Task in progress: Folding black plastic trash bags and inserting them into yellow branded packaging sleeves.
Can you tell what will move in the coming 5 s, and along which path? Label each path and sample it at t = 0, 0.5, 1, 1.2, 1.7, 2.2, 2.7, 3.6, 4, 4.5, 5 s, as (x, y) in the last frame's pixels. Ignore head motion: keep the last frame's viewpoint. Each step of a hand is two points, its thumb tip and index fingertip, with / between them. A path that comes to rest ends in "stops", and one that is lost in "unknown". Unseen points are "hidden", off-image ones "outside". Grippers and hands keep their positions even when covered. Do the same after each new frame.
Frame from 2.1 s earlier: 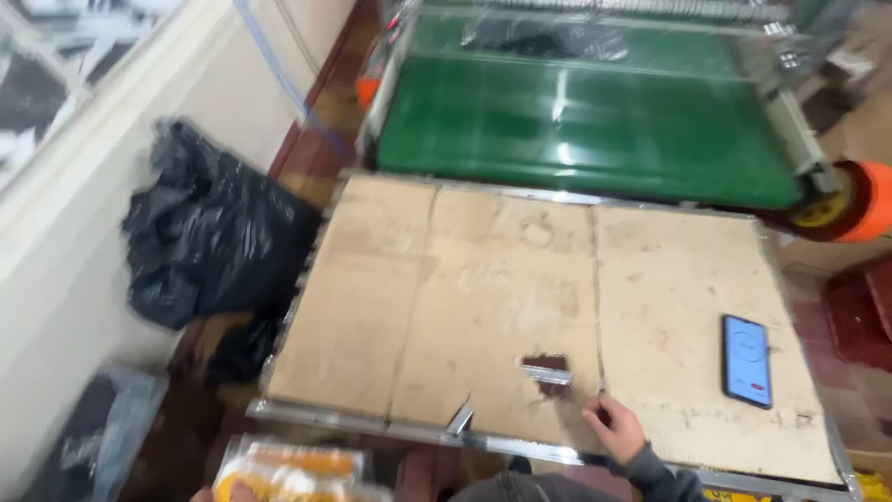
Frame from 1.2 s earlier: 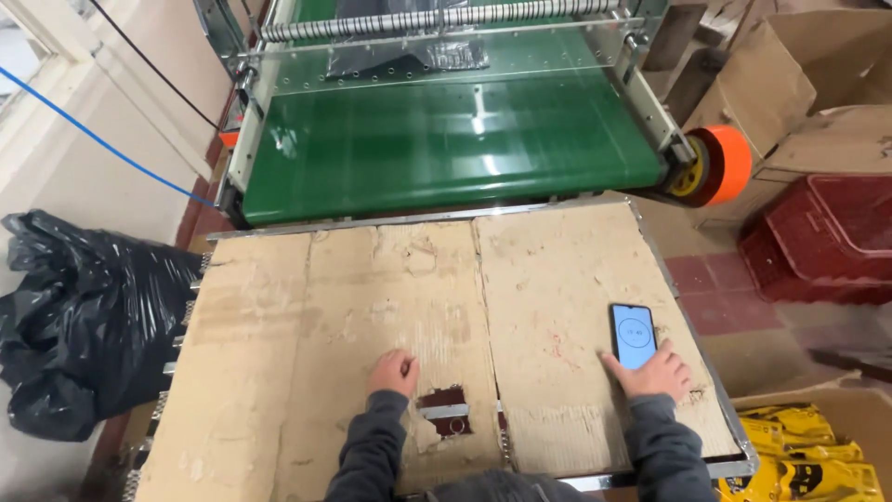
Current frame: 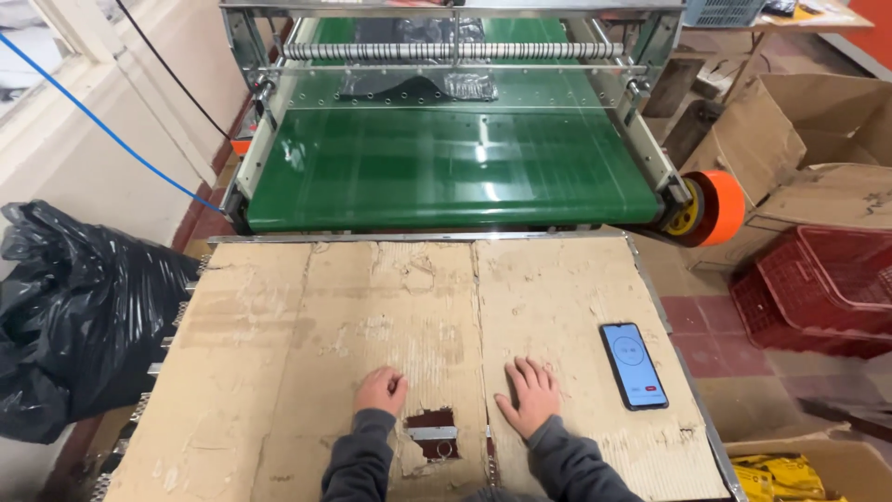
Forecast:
black plastic trash bag bundle: (418, 67) (418, 67) (418, 67) (418, 67) (418, 67) (418, 67) (418, 67) (418, 67) (418, 67) (414, 162) (411, 302)
left hand: (402, 379)/(398, 384) (401, 378)/(397, 383) (414, 344)/(413, 345) (421, 337)/(418, 339) (425, 337)/(415, 348) (423, 338)/(414, 349) (422, 340)/(414, 349) (416, 259)/(417, 264) (400, 238)/(408, 241) (371, 272)/(366, 287) (147, 501)/(138, 488)
right hand: (497, 394)/(510, 359) (497, 393)/(509, 360) (496, 395)/(508, 362) (495, 393)/(506, 360) (495, 392)/(505, 361) (496, 392)/(506, 361) (496, 394)/(506, 364) (494, 390)/(504, 361) (493, 388)/(503, 357) (536, 319)/(551, 293) (570, 492)/(558, 465)

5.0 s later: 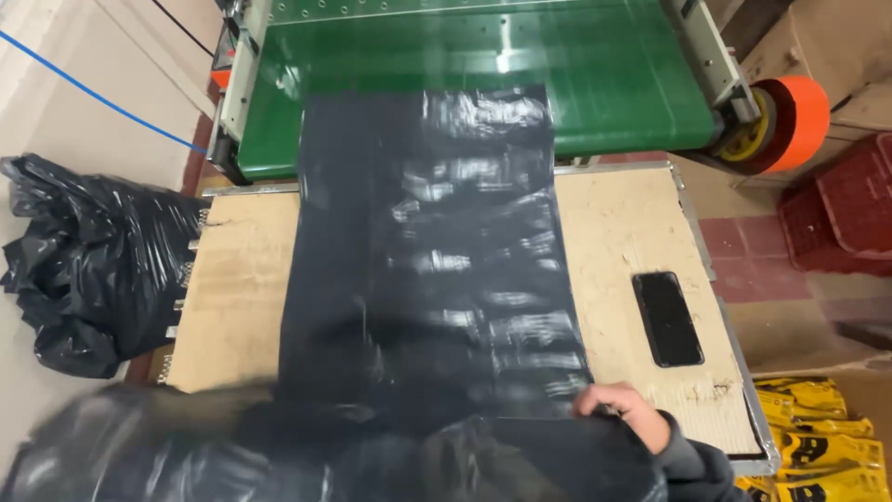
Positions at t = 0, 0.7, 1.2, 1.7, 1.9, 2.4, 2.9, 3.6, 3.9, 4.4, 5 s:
black plastic trash bag bundle: (425, 335) (429, 265) (417, 222) (410, 156) (398, 126) (431, 204) (404, 147) (409, 250) (400, 290) (333, 362) (477, 355)
left hand: (193, 443)/(183, 431) (317, 405)/(301, 411) (457, 263)/(440, 230) (331, 213)/(363, 210) (270, 235)/(294, 232) (331, 244)/(323, 225) (367, 269)/(353, 246) (313, 338)/(316, 333) (406, 388)/(391, 361) (368, 416)/(338, 356) (452, 331)/(458, 339)
right hand: (594, 440)/(582, 410) (602, 366)/(611, 354) (545, 207)/(567, 185) (549, 180)/(556, 170) (567, 227)/(570, 223) (521, 194)/(525, 180) (519, 234)/(515, 214) (599, 315)/(596, 304) (513, 364)/(519, 333) (527, 306)/(549, 273) (498, 387)/(510, 390)

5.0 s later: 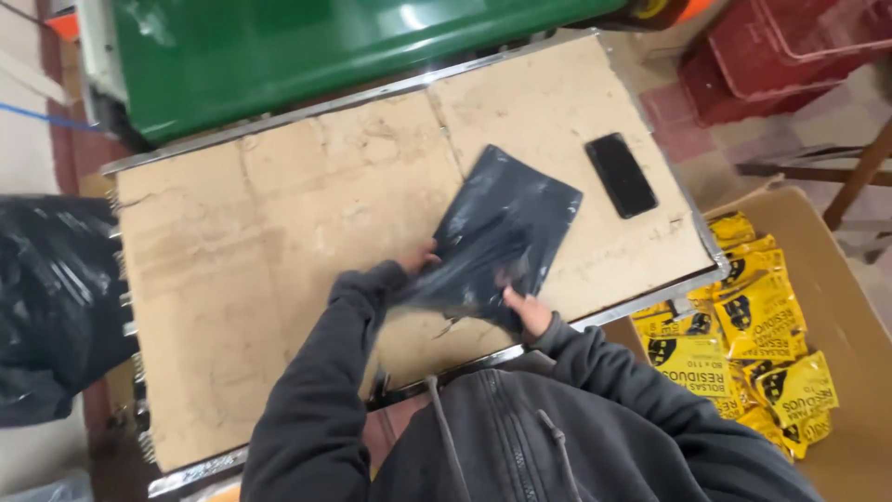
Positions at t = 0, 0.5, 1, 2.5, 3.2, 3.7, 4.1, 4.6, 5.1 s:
black plastic trash bag bundle: (499, 240) (512, 237) (533, 243) (488, 239) (477, 262) (539, 268) (535, 293) (498, 285) (499, 282)
yellow printed packaging sleeve: outside outside outside outside outside (336, 247) (330, 226) (315, 234) (315, 246)
left hand: (434, 257)/(441, 264) (451, 230)/(432, 232) (519, 253)/(510, 239) outside outside (393, 265)/(391, 256) (407, 270)/(397, 266) (390, 262)/(392, 265) (391, 271)/(386, 269)
right hand: (491, 296)/(500, 299) (535, 292)/(531, 297) (551, 222)/(538, 205) (523, 220)/(521, 212) (516, 243)/(504, 227) (589, 262)/(588, 243) (592, 283)/(589, 271) (540, 262)/(538, 258) (540, 259)/(535, 251)

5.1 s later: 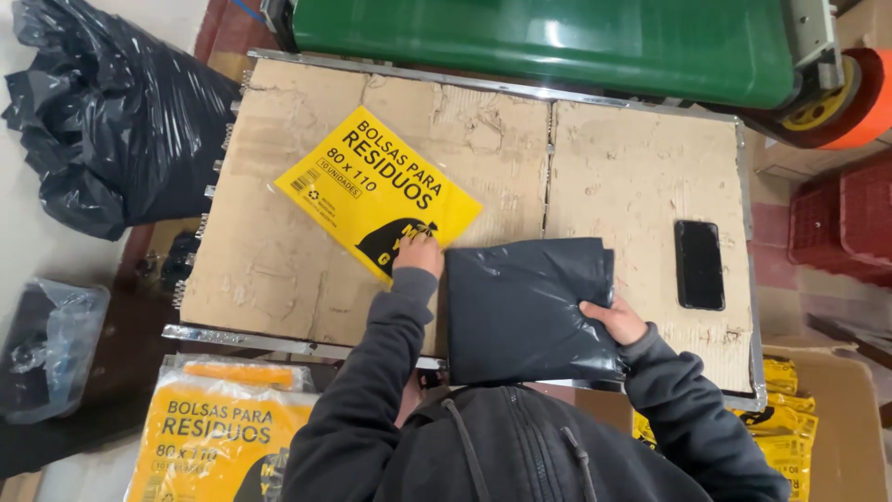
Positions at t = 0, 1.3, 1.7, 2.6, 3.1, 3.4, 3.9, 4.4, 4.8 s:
black plastic trash bag bundle: (530, 310) (481, 338) (603, 380) hidden hidden hidden hidden hidden hidden
yellow printed packaging sleeve: (379, 199) (474, 250) (599, 349) hidden hidden hidden hidden hidden hidden
black plastic trash bag bundle: hidden hidden hidden (504, 117) (464, 269) (488, 186) (518, 192) (499, 237) (518, 187)
left hand: (435, 252)/(431, 249) (422, 343)/(434, 320) (561, 443)/(594, 431) (455, 194)/(462, 202) unknown
right hand: (579, 306)/(578, 296) (546, 330)/(552, 332) (613, 400)/(619, 371) (724, 387)/(740, 361) (615, 374)/(619, 358) (650, 207)/(651, 214) (664, 329)/(669, 327) (635, 227)/(652, 223) (540, 194)/(542, 169)

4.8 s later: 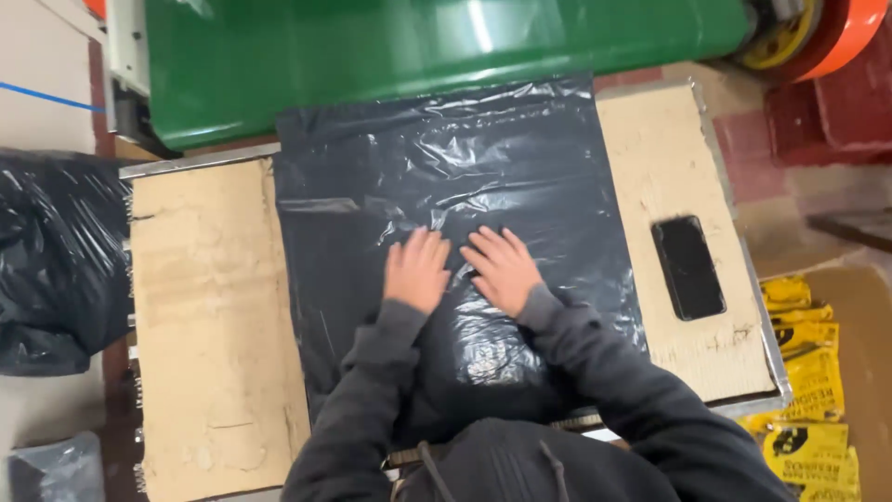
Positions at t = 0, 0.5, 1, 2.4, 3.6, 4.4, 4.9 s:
black plastic trash bag bundle: (457, 258) (462, 249) (476, 285) (466, 318) (514, 288) (503, 339) (471, 353)
left hand: (438, 272)/(431, 238) (421, 200)/(422, 182) (314, 212)/(299, 216) (372, 347)/(330, 313) (441, 293)/(424, 291) outside outside
right hand: (481, 264)/(475, 236) (567, 122)/(585, 115) (639, 169)/(641, 169) (557, 275)/(581, 237) (542, 350)/(549, 360) (522, 313)/(524, 300) (498, 327)/(499, 318)

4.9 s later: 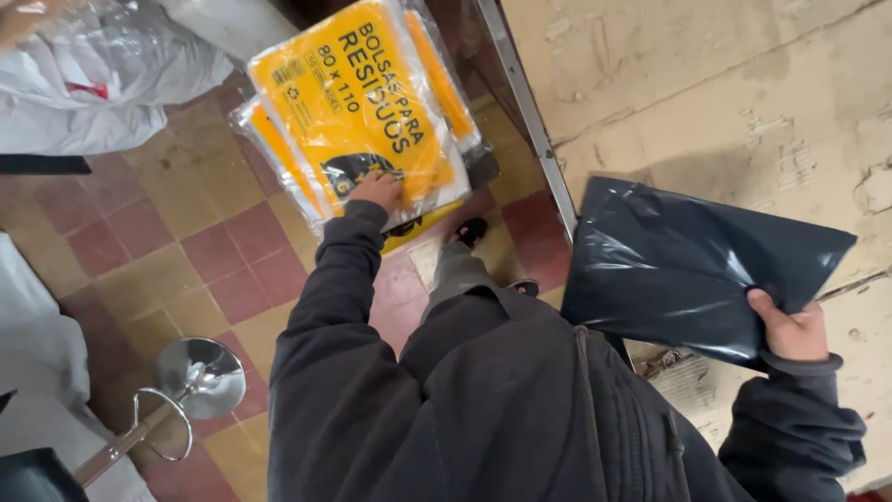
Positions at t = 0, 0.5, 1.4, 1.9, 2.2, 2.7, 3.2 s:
black plastic trash bag bundle: (697, 269) (608, 239) (835, 298) (755, 376) (715, 306) (769, 242) (758, 243)
yellow printed packaging sleeve: (355, 119) (363, 124) (831, 146) (772, 79) (780, 82) (840, 42) (826, 28)
left hand: (399, 200)/(397, 189) (404, 201)/(401, 200) (844, 276)/(855, 269) (736, 198)/(736, 186) (750, 185)/(751, 168) (658, 171)/(685, 140) (697, 168)/(766, 123)
right hand: (759, 296)/(763, 294) (672, 256)/(674, 249) (809, 330)/(810, 332) (784, 424)/(784, 425) (756, 356)/(770, 345) (775, 294)/(775, 294) (796, 295)/(791, 297)

